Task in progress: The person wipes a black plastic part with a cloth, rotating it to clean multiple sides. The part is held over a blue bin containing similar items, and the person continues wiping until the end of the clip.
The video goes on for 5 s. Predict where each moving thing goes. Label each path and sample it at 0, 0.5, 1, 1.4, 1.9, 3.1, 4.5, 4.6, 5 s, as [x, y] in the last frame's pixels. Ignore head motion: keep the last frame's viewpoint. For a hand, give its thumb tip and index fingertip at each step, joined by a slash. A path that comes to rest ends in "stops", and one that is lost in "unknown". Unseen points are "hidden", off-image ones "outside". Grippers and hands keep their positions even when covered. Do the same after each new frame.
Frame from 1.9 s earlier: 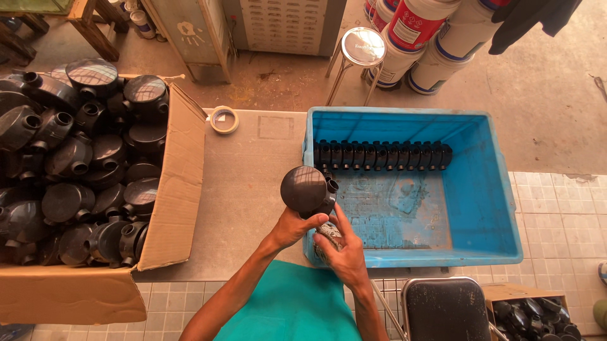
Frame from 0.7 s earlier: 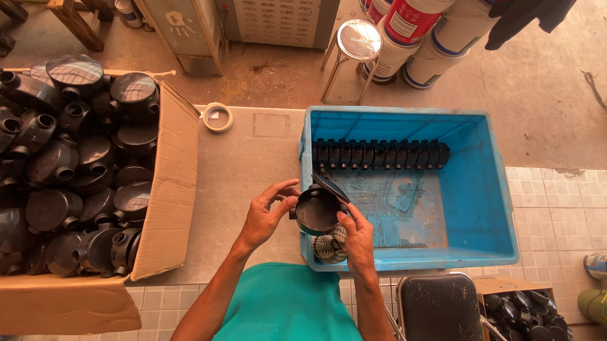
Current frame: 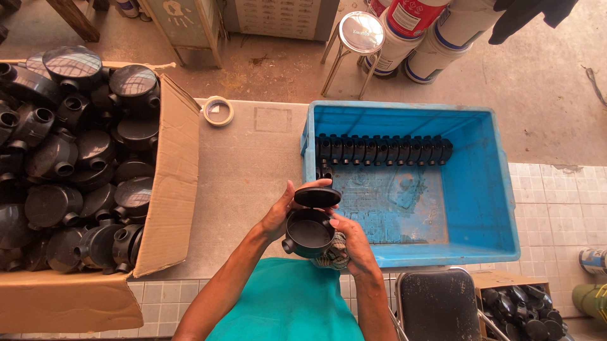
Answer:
round black plastic junction box with hinged lid: [310, 225] [309, 211] [310, 210] [302, 219] [314, 241] [313, 235] [315, 232] stops
checkered wiping cloth: [334, 252] [332, 254] [332, 254] [345, 236] [343, 215] [339, 207] [334, 209] [331, 213] [335, 207]
left hand: [287, 184]/[330, 185] [272, 167]/[323, 176] [278, 170]/[324, 178] [277, 173]/[324, 186] [294, 198]/[338, 210] [294, 192]/[333, 198] [304, 187]/[336, 183] [305, 192]/[331, 179] [301, 190]/[327, 175]
right hand: [331, 224]/[323, 213] [328, 235]/[333, 206] [328, 234]/[334, 208] [367, 226]/[362, 205] [356, 209]/[358, 203] [332, 209]/[335, 203] [326, 211]/[330, 207] [317, 211]/[318, 207] [328, 205]/[329, 201]

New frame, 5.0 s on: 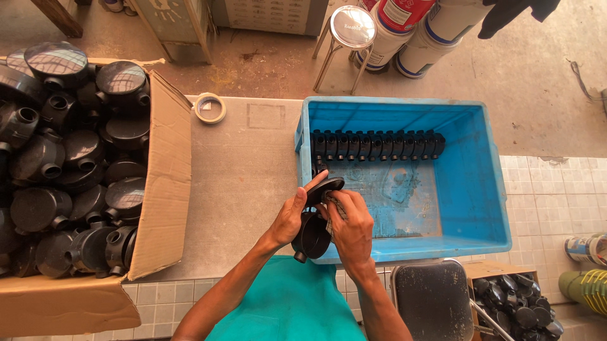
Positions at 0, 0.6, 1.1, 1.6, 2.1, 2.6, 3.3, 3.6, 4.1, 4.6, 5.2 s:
checkered wiping cloth: [334, 206] [317, 208] [333, 193] [347, 190] [345, 194] [339, 197] [320, 204] [332, 202] [345, 197] [345, 192] [325, 201]
left hand: [300, 189]/[325, 174] [297, 185]/[325, 173] [299, 188]/[303, 217] [306, 190]/[321, 215] [301, 183]/[334, 214] [299, 184]/[332, 179] [296, 183]/[308, 219] [300, 177]/[321, 215] [300, 184]/[337, 214] [313, 191]/[339, 212] [303, 180]/[329, 181]
right hand: [326, 204]/[327, 199] [307, 212]/[306, 202] [323, 191]/[330, 184] [336, 186]/[345, 182] [341, 192]/[343, 187] [335, 197]/[337, 193] [312, 203]/[316, 198] [325, 202]/[328, 198] [340, 197]/[343, 196] [336, 187]/[341, 182] [322, 205]/[321, 197]

